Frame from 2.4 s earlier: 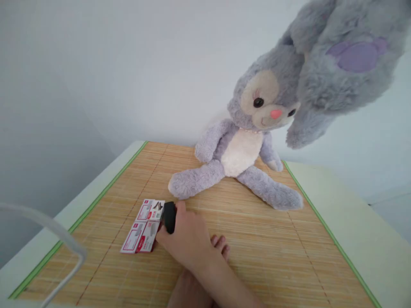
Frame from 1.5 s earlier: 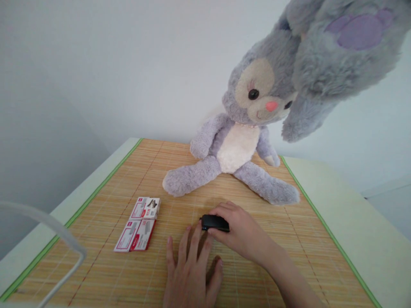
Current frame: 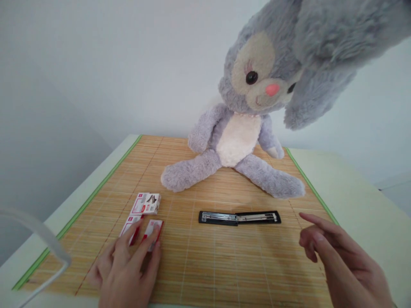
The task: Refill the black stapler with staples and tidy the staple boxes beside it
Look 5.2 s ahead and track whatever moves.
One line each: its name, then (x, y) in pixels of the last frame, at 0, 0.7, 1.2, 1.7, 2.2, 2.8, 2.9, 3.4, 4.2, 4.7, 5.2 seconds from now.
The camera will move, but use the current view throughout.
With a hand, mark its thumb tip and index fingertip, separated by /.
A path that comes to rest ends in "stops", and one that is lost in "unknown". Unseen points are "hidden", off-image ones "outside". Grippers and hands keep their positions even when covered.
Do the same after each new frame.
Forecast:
red and white staple box with staple picture: (153, 231) (238, 256) (229, 256) (230, 252) (214, 251) (226, 252) (227, 251) (229, 252) (230, 253) (228, 254) (227, 257)
silver strip of staples: hidden hidden hidden (219, 250) (218, 250) (232, 248) (234, 249) (236, 248) (227, 248) (233, 250) (227, 243)
left hand: (155, 246)/(156, 226) (232, 266)/(246, 249) (222, 268)/(233, 237) (206, 258)/(212, 244) (205, 259)/(212, 243) (205, 258)/(211, 243) (205, 259)/(212, 243) (205, 257)/(210, 240) (211, 260)/(217, 243) (215, 260)/(218, 243) (200, 229)/(198, 212)
right hand: (311, 234)/(303, 217) (249, 247)/(246, 258) (247, 244)/(246, 261) (247, 263)/(238, 244) (223, 252)/(218, 258) (241, 250)/(240, 257) (245, 250)/(244, 258) (241, 253)/(235, 249) (245, 262)/(235, 243) (234, 261)/(226, 242) (226, 246)/(222, 244)

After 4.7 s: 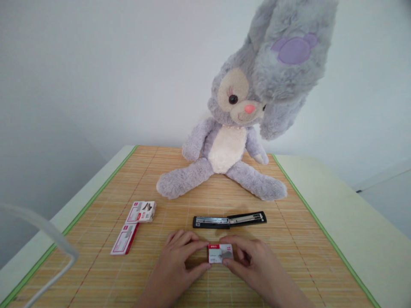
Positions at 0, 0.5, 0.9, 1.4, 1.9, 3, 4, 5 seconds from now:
black stapler: (229, 221) (229, 221) (232, 227) (234, 228) (233, 229) (234, 230) (210, 233) (231, 227)
silver strip of staples: (226, 252) (220, 246) (211, 230) (209, 233) (211, 233) (212, 232) hidden hidden
left hand: (209, 264)/(212, 246) (194, 234)/(192, 217) (200, 240)/(202, 227) (202, 241)/(204, 228) stops
right hand: (227, 262)/(219, 245) (219, 248)/(215, 247) (213, 234)/(210, 233) (213, 236)/(210, 235) (223, 238)/(221, 239) (264, 221)/(255, 211) (206, 240)/(213, 240) (245, 238)/(249, 238)

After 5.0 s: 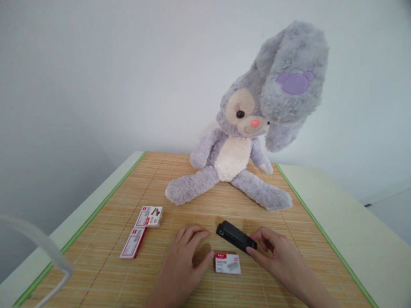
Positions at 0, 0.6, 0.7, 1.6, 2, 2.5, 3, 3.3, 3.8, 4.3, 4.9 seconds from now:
black stapler: (236, 237) (245, 242) (244, 244) (236, 257) stops
red and white staple box with staple picture: (227, 264) (216, 256) (215, 258) (224, 267) (224, 266) (224, 266) (224, 266) (224, 266) hidden hidden hidden
white staple box with pink border: (143, 216) (143, 216) (143, 216) (143, 216) (143, 216) (143, 217) (156, 219) (211, 256) (223, 267) stops
left hand: (208, 252)/(211, 236) (217, 261)/(222, 238) (222, 271)/(219, 240) (228, 296)/(227, 253) (228, 289)/(216, 238) (144, 226)/(137, 215) (161, 230)/(146, 217) (212, 272)/(209, 246) (218, 275)/(214, 252) (221, 275)/(221, 255) (178, 260)/(174, 231)
right hand: (251, 249)/(255, 249) (247, 254)/(245, 239) (245, 256)/(243, 241) (238, 271)/(235, 256) (242, 272)/(238, 254) (249, 263)/(236, 255) (249, 268)/(238, 253) (245, 272)/(238, 254) (241, 286)/(237, 260) (237, 294)/(237, 254) (238, 290)/(238, 253)

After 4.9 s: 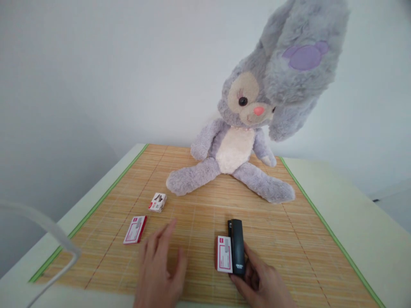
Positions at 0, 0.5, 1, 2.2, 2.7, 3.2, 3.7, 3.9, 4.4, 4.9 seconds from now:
black stapler: (237, 246) (236, 247) (237, 246) (236, 246) (236, 247) (235, 246) (236, 246) (235, 246) (248, 245) (300, 244)
white staple box with pink border: (135, 229) (134, 235) (165, 250) (225, 255) (223, 253) (223, 253) (223, 253) (223, 253) (235, 251) (288, 248)
small white box with stapler picture: (158, 202) (158, 202) (158, 202) (158, 202) (159, 203) (213, 218) (223, 224) (222, 224) (233, 224) (279, 224)
left hand: (178, 248)/(174, 221) (137, 243)/(141, 222) (168, 258)/(172, 234) (232, 287)/(239, 235) (155, 196)/(153, 197) (212, 213)/(210, 216) (221, 218)/(219, 225) (211, 223)/(210, 219) (236, 252)/(225, 225) (293, 254)/(269, 227)
right hand: (236, 276)/(237, 242) (236, 277)/(236, 241) (237, 276)/(238, 243) (234, 276)/(237, 241) (233, 273)/(235, 241) (233, 275)/(234, 244) (232, 276)/(230, 255) (233, 276)/(232, 244) (250, 275)/(241, 245) (304, 272)/(297, 262)

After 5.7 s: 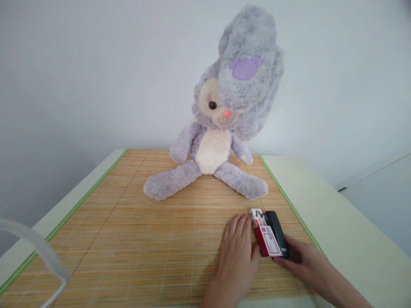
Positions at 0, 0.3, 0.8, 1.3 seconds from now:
left hand: (254, 248)/(254, 218) (255, 249)/(258, 220) (197, 236)/(192, 211) (196, 240)/(191, 215)
right hand: (277, 256)/(274, 249) (275, 256)/(270, 241) (217, 262)/(213, 229) (207, 241)/(210, 217)

